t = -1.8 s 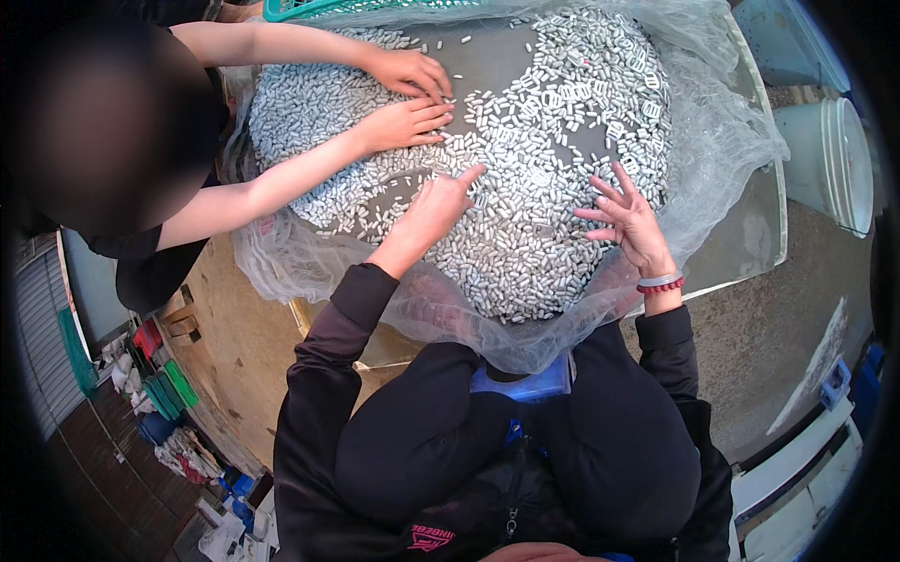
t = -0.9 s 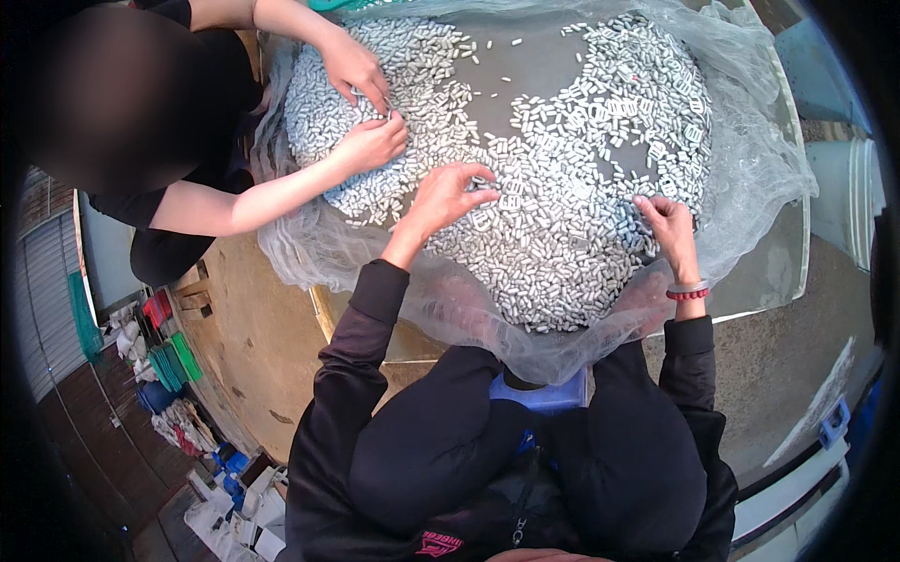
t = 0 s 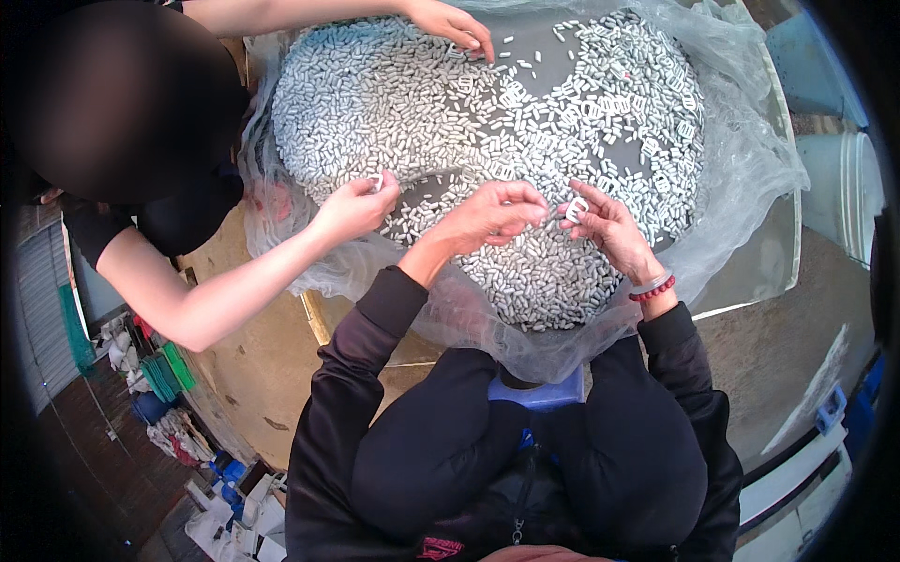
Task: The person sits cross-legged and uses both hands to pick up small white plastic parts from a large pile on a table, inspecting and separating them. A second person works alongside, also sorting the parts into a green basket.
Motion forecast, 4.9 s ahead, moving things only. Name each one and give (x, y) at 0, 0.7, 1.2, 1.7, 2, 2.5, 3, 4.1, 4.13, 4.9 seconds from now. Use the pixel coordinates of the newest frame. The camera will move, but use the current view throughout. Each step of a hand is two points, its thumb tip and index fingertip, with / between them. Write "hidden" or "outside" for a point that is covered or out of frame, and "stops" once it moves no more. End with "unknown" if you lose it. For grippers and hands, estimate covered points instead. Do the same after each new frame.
first handful of white plastic buckles: (575, 209) (511, 196) (451, 187) (482, 174) (424, 174) hidden hidden outside outside hidden
left hand: (541, 213)/(543, 213) (479, 192)/(465, 201) (464, 169)/(460, 163) (481, 176)/(468, 179) (411, 144)/(417, 157) (467, 175)/(455, 164) (516, 106)/(514, 101) outside outside (539, 175)/(550, 151)
right hand: (580, 208)/(569, 186) (578, 224)/(591, 226) (648, 228)/(654, 229) (667, 210)/(676, 215) (606, 186)/(618, 183) (617, 178)/(614, 176) (557, 178)/(560, 167) (644, 141)/(632, 122) (644, 133)/(640, 112) (573, 216)/(551, 185)

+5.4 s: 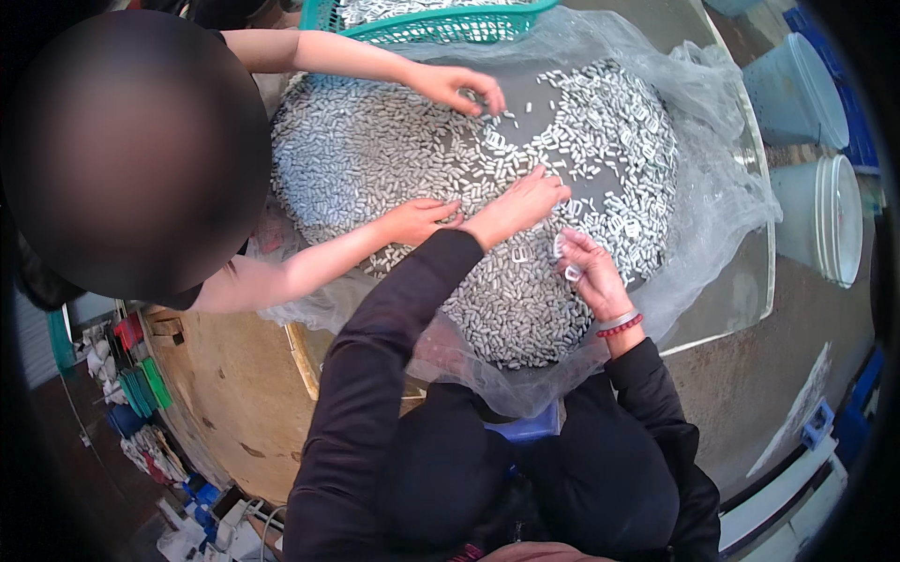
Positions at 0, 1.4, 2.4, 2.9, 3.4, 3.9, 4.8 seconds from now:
second handful of white plastic buckles: (567, 260) (582, 239) hidden hidden hidden hidden hidden
left hand: (547, 210)/(561, 197) (513, 228)/(495, 227) (369, 27)/(388, 26) (491, 267)/(498, 252) (487, 264)/(500, 246) (473, 236)/(469, 230) (513, 261)/(502, 256)
right hand: (566, 247)/(561, 233) (584, 217)/(577, 216) (643, 180)/(655, 150) (521, 278)/(506, 258) (575, 225)/(576, 200) (534, 228)/(531, 217) (590, 207)/(585, 204)

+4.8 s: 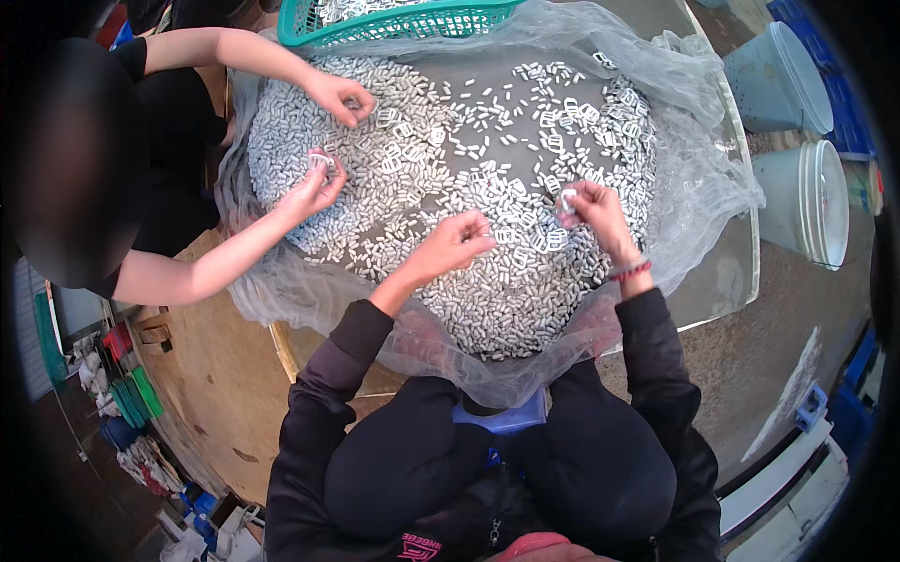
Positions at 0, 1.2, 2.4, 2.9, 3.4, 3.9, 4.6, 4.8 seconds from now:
third handful of white plastic buckles: (567, 201) hidden hidden (610, 232) (564, 243) (577, 233) (542, 209) (558, 214)
left hand: (491, 247)/(480, 243) (480, 230)/(480, 231) (490, 215)/(480, 205) (534, 250)/(529, 238) (500, 274)/(497, 263) (511, 270)/(509, 259) (403, 195)/(404, 179) (422, 194)/(416, 175)
right hand: (568, 192)/(563, 189) (551, 157)/(552, 153) (543, 235)/(549, 220) (623, 214)/(609, 223) (550, 241)/(559, 237) (561, 230)/(563, 226) (534, 216)/(542, 204) (543, 221)/(553, 224)

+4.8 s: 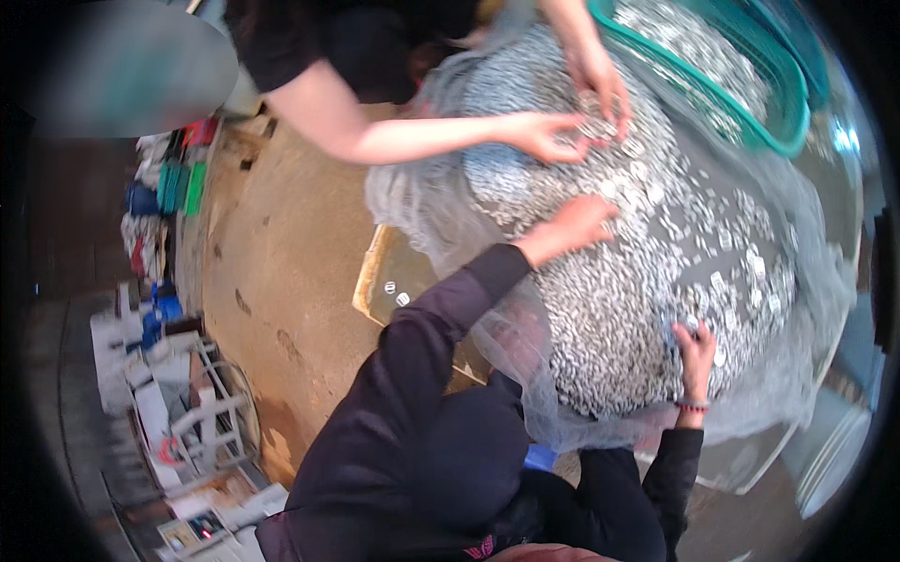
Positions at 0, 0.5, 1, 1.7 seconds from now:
third handful of white plastic buckles: (689, 329) (664, 298) (603, 315) (533, 238)
left hand: (609, 232)/(614, 213) (604, 230)/(611, 224) (617, 277)/(637, 289) (546, 215)/(547, 214)
right hand: (676, 326)/(679, 333) (656, 308)/(657, 309) (616, 318)/(613, 298) (622, 219)/(629, 205)

